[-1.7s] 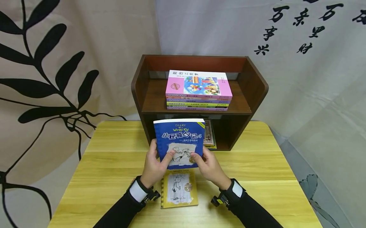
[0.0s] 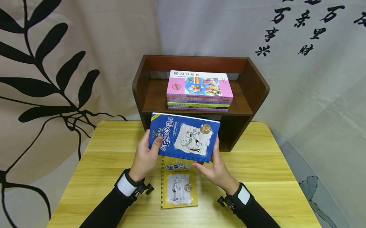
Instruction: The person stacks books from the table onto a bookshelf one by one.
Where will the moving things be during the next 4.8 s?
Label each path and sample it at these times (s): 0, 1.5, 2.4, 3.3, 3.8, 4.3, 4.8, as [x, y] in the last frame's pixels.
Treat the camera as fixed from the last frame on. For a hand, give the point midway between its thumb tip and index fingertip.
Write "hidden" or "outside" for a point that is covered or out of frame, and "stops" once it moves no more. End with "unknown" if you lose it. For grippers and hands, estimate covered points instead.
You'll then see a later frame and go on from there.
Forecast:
blue Wimpy Kid book: [184, 137] [193, 128] [198, 101] [200, 89] [200, 85] [200, 82] [200, 80]
left hand: [162, 133] [169, 134] [175, 106] [179, 95] [179, 89] [180, 86] [180, 85]
right hand: [207, 149] [220, 141] [227, 109] [225, 99] [224, 95] [223, 92] [222, 91]

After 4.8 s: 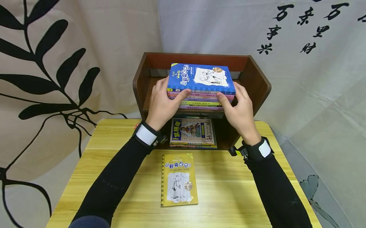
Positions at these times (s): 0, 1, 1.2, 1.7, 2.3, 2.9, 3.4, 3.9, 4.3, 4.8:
yellow Wimpy Kid book: [179, 179] [179, 179] [179, 179] [179, 178] [180, 177] [182, 160] [184, 157] [192, 155] [192, 155] [187, 144]
left hand: [181, 83] [173, 136] [171, 146] [167, 158] [174, 156] [169, 144] [168, 147] [169, 136] [178, 139] [166, 135]
right hand: [223, 89] [212, 134] [201, 148] [191, 170] [193, 166] [197, 161] [200, 162] [209, 157] [209, 155] [219, 143]

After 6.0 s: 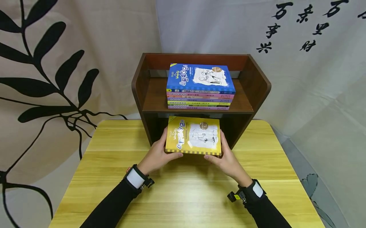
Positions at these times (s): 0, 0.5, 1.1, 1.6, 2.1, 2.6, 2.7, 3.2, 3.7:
left hand: [178, 139] [180, 142] [179, 145] [179, 147] [180, 146] [179, 142] [179, 141] [179, 138] [178, 137]

